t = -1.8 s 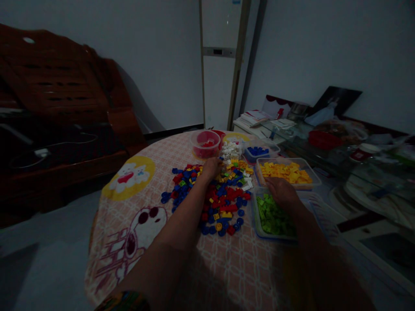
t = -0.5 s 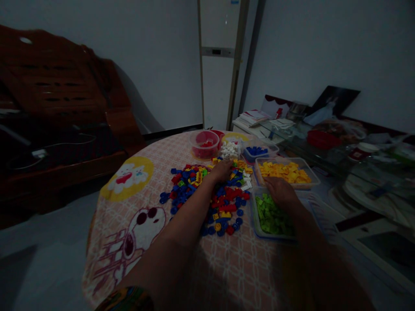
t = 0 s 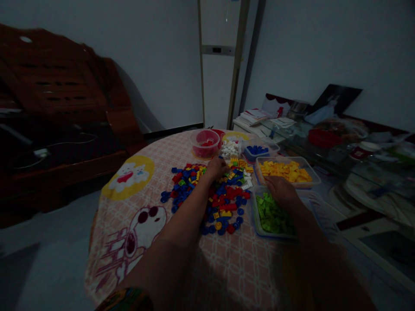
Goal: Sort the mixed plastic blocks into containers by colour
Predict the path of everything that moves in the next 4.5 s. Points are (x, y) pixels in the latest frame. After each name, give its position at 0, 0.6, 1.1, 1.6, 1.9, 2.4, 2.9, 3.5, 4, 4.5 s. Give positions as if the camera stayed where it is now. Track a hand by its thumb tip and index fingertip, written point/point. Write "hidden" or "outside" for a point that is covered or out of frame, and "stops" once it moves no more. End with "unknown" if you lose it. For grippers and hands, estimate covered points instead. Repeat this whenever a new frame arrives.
left hand: (226, 167)/(225, 168) (220, 165)/(223, 165) (231, 151)/(228, 141) (243, 179)/(251, 170) (233, 176)/(236, 170) (232, 180)/(238, 172) (221, 169)/(227, 166) (227, 173)/(231, 172) (228, 157)/(229, 152) (224, 157)/(226, 151)

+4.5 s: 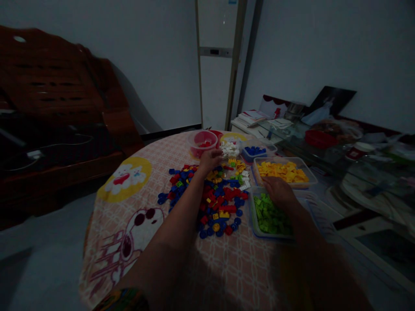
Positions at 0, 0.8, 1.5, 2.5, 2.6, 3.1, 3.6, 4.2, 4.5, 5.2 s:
left hand: (222, 158)/(224, 152) (223, 173)/(226, 173) (227, 154)/(226, 148) (229, 177)/(234, 173) (224, 174)/(228, 172) (242, 180)/(252, 176) (230, 178)/(234, 178) (235, 172)/(237, 170) (231, 155)/(229, 149) (238, 176)/(243, 176)

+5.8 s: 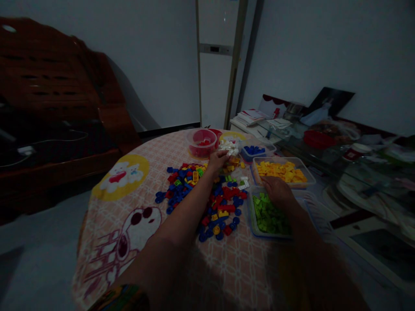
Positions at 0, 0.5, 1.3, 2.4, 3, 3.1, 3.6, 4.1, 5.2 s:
left hand: (230, 156)/(231, 152) (238, 162)/(240, 155) (232, 175)/(232, 178) unknown

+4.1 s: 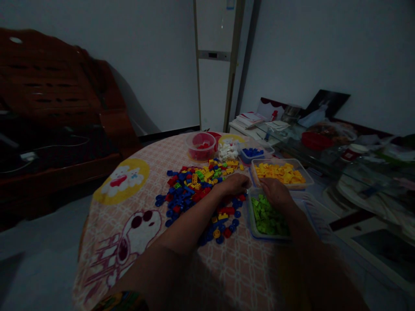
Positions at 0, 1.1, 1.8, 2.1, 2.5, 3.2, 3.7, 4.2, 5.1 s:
small white block: (240, 190) (240, 190) (234, 176) (232, 170) (230, 162) hidden hidden hidden hidden
left hand: (243, 189)/(246, 188) (237, 173)/(240, 172) (238, 192)/(242, 192) (237, 190)/(241, 191) (228, 163)/(228, 162) (225, 155)/(225, 151) (233, 181)/(230, 176) (224, 191)/(228, 185) (241, 213)/(242, 196)

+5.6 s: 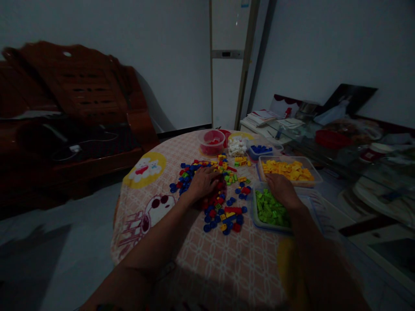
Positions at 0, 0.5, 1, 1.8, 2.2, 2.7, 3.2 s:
left hand: (218, 181)/(221, 174) (196, 169)/(196, 165) (232, 189)/(230, 175) (211, 180)/(214, 174) (198, 174)/(203, 171) (191, 170)/(191, 165) (218, 182)/(218, 172)

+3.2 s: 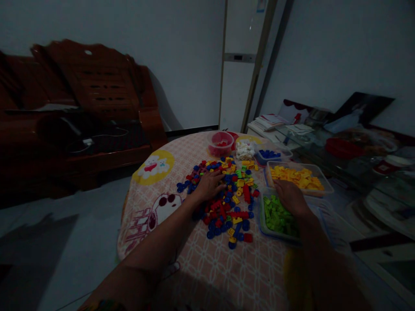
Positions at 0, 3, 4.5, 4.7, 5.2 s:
round pink container: (221, 143) (221, 143) hidden (237, 145) (237, 145)
heap of white blocks: (245, 149) (251, 137) (253, 140) stops
left hand: (225, 185)/(226, 174) (253, 148)/(253, 144) unknown

